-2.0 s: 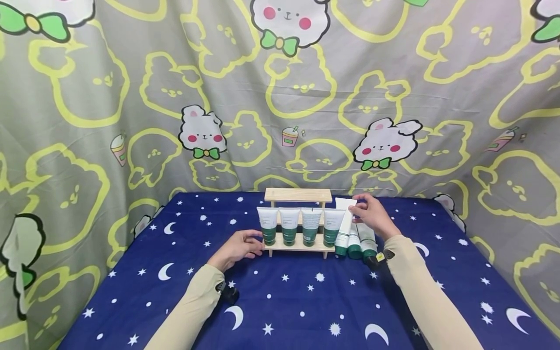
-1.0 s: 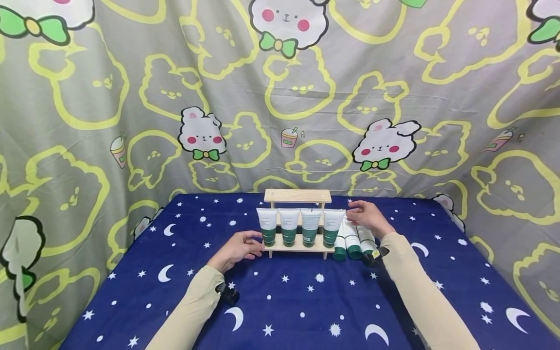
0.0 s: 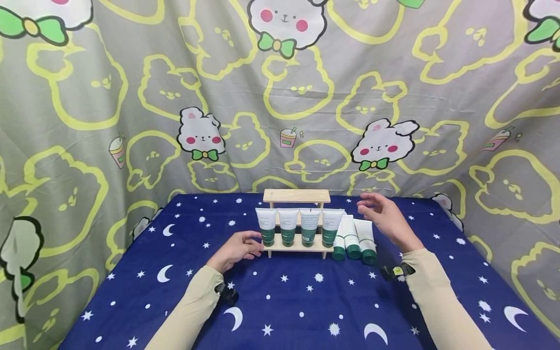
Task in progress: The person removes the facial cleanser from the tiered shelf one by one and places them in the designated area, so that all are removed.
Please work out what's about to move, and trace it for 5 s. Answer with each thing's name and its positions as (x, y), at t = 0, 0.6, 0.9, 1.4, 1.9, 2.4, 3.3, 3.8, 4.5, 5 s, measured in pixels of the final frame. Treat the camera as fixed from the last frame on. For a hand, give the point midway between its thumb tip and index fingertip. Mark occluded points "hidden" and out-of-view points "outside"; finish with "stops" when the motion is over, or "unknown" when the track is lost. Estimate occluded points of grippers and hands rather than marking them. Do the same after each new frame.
white and green cleanser tube: (331, 227) (331, 227) (331, 227) (331, 227) (331, 227) (330, 228) (348, 218) (373, 208) (393, 210) (391, 222)
right hand: (361, 202) (355, 208) (350, 211) (345, 214) (339, 221) (337, 225) (355, 212) (382, 203) (405, 205) (401, 215)

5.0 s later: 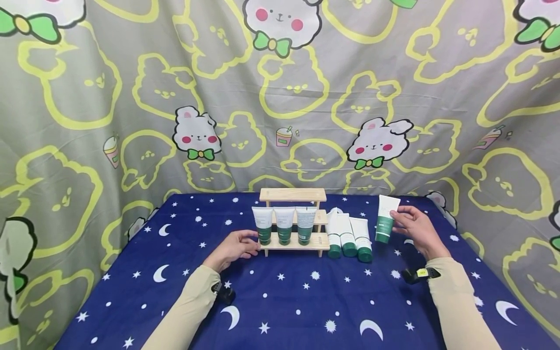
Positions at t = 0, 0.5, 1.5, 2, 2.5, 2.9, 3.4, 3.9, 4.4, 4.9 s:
white and green cleanser tube: (386, 220) (381, 228) (376, 236) (376, 238) stops
right hand: (396, 213) (389, 220) (384, 228) (384, 231) (383, 233) (382, 230) (377, 216) (370, 208) (358, 203) (341, 206)

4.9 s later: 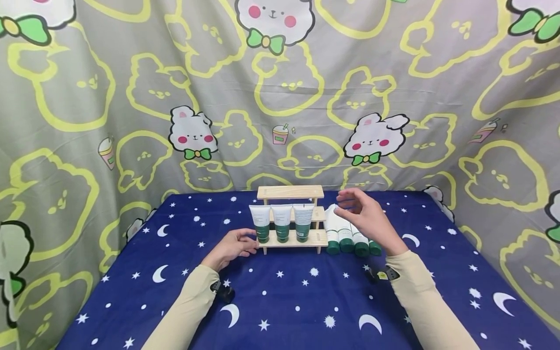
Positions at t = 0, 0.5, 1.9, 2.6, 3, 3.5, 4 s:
white and green cleanser tube: (303, 223) (303, 223) (303, 223) (304, 223) (312, 216) (325, 207) (344, 198)
right hand: (337, 203) (324, 200) (309, 215) (310, 218) (318, 212) (334, 199) (353, 190)

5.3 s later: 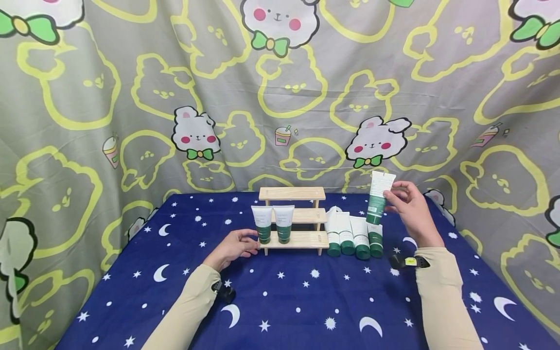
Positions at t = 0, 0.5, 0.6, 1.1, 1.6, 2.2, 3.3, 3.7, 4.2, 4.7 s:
white and green cleanser tube: (378, 198) (391, 202) (393, 203) (393, 212) (392, 223) (390, 231) (389, 237) stops
right hand: (391, 190) (405, 195) (406, 197) (406, 205) (402, 215) (398, 224) (398, 230) (398, 232) (398, 228) (390, 212)

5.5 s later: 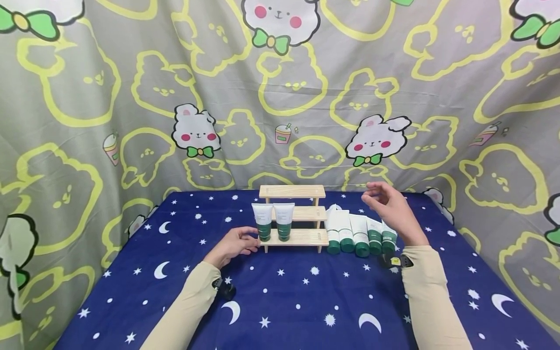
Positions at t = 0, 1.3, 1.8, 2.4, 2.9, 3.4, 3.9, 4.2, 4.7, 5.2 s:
white and green cleanser tube: (283, 222) (283, 222) (283, 222) (283, 222) (288, 220) (291, 220) (304, 212) (320, 203) (345, 192) (373, 186)
right hand: (366, 192) (297, 210) (294, 211) (292, 213) (298, 211) (301, 212) (314, 202) (331, 190) (361, 177) (392, 170)

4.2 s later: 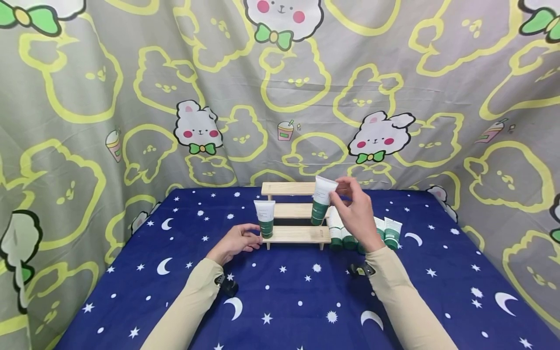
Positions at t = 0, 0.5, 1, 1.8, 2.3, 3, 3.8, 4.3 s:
white and green cleanser tube: (322, 200) (348, 189) (376, 184) (414, 188) (424, 198) (422, 214) (410, 229) (408, 235)
right hand: (334, 187) (365, 174) (396, 167) (437, 173) (447, 184) (443, 201) (426, 214) (424, 223)

